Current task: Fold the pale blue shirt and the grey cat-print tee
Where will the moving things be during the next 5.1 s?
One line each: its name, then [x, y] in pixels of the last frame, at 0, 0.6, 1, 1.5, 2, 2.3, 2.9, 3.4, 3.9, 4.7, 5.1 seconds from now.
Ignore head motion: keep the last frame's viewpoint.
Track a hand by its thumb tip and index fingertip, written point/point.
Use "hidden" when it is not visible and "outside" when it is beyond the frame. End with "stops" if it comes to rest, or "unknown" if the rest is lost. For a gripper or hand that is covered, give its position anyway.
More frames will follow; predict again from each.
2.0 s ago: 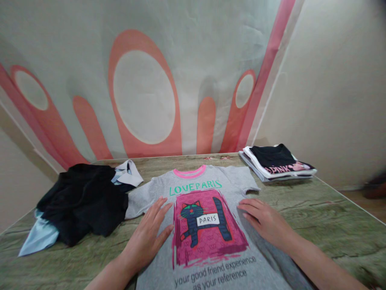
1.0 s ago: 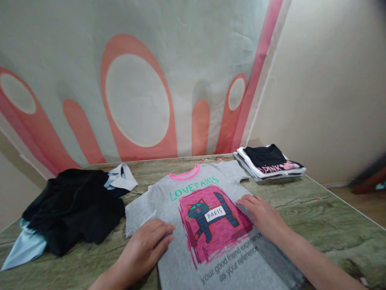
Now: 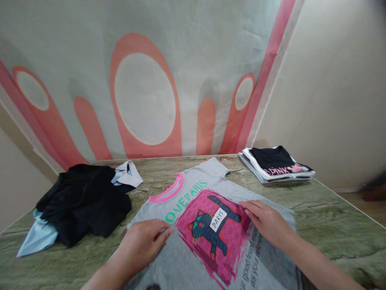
grey cat-print tee: [210, 225] [204, 230] [199, 228] [199, 228] [199, 226] [199, 225] [198, 201] [199, 202] [200, 205] stops
left hand: [170, 233]/[169, 237] [168, 233]/[174, 227] [163, 225]/[168, 219] [166, 231]/[167, 208] [157, 225]/[155, 208] [178, 208]/[179, 195] [189, 180]/[187, 172] [180, 188]/[176, 178] [212, 174]/[214, 171] [213, 177]/[213, 171] [212, 178]/[209, 168]
right hand: [248, 211]/[238, 204] [250, 210]/[242, 195] [251, 210]/[241, 202] [249, 209]/[242, 201] [246, 211]/[244, 197] [226, 210]/[222, 193] [203, 181]/[203, 173] [235, 192]/[231, 183] [210, 182]/[209, 174] [223, 172]/[220, 168] [219, 175]/[223, 167]

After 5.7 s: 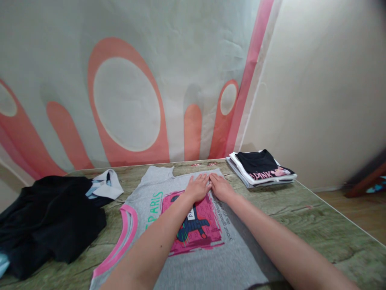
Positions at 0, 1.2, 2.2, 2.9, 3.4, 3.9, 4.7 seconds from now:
grey cat-print tee: [187, 217] [190, 215] [179, 208] [176, 212] stops
left hand: [210, 185]/[210, 176] [218, 202]/[217, 187] [181, 239]/[185, 213] [164, 267]/[172, 233] [163, 271]/[175, 239] [159, 276]/[173, 243] [160, 243]/[164, 216]
right hand: [212, 183]/[209, 175] [228, 211]/[224, 197] [199, 223]/[197, 204] outside/[173, 256] [200, 263]/[192, 231] [223, 257]/[215, 227] [199, 246]/[193, 223]

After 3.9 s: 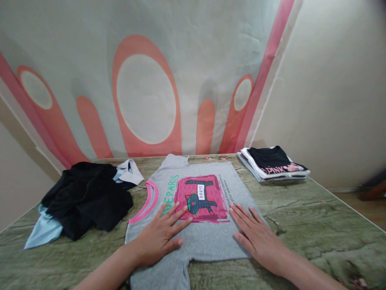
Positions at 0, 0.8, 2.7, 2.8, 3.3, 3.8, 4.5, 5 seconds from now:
grey cat-print tee: [195, 196] [196, 197] [190, 237] [186, 235] [182, 223] [187, 224] [192, 229] [193, 202]
left hand: [183, 244]/[193, 221] [181, 220]/[184, 199] unknown
right hand: [237, 236]/[229, 212] [215, 225]/[208, 207] [215, 243]/[208, 234] [217, 230]/[208, 212] [212, 240]/[205, 234] [224, 216]/[220, 200] [238, 188]/[239, 190] [233, 158]/[235, 159]

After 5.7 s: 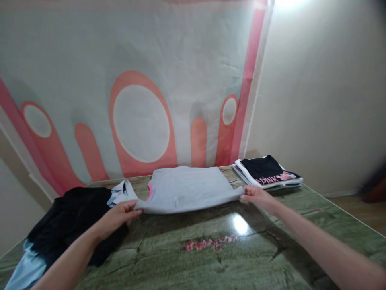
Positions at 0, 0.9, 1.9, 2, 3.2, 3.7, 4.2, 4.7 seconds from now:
grey cat-print tee: [188, 189] [200, 244] [202, 246] [203, 246] [199, 242] [200, 240] [200, 240] [197, 225]
right hand: [241, 196]/[240, 194] [259, 233]/[261, 240] [230, 195]/[228, 194] [230, 195]/[227, 194] [231, 192]/[229, 190] [237, 190]/[231, 184] [217, 203]/[212, 193] [204, 213]/[201, 199]

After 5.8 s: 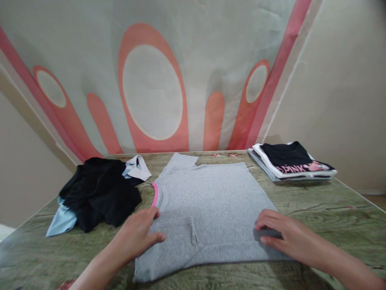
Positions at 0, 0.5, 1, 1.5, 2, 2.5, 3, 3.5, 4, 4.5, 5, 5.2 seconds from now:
grey cat-print tee: [205, 207] [206, 208] [206, 213] [208, 199] [210, 199] [211, 200] [208, 200] [207, 201] [206, 201] [205, 203] [200, 204] [200, 204]
left hand: [162, 234]/[159, 222] [149, 254]/[151, 251] unknown
right hand: [265, 236]/[258, 233] [291, 263]/[282, 257] [307, 265]/[293, 265] [276, 221]/[273, 217] [277, 221]/[277, 223] [277, 218]/[272, 220] [275, 209]/[267, 208] [269, 202]/[264, 201] [269, 200]/[266, 195] [268, 205]/[267, 194] [268, 207]/[260, 199] [255, 218]/[245, 211]

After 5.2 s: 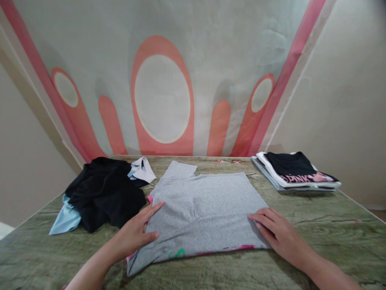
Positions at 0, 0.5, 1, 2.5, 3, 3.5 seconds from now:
grey cat-print tee: [206, 209] [209, 209] [210, 210] [219, 210] stops
left hand: [160, 233]/[163, 203] [155, 213]/[158, 200] [153, 224]/[149, 228] [148, 245]/[155, 227] [136, 254]/[141, 250] [127, 266]/[131, 260]
right hand: [261, 227]/[251, 219] [266, 225]/[256, 219] [217, 209]/[210, 209] [169, 196]/[169, 193] stops

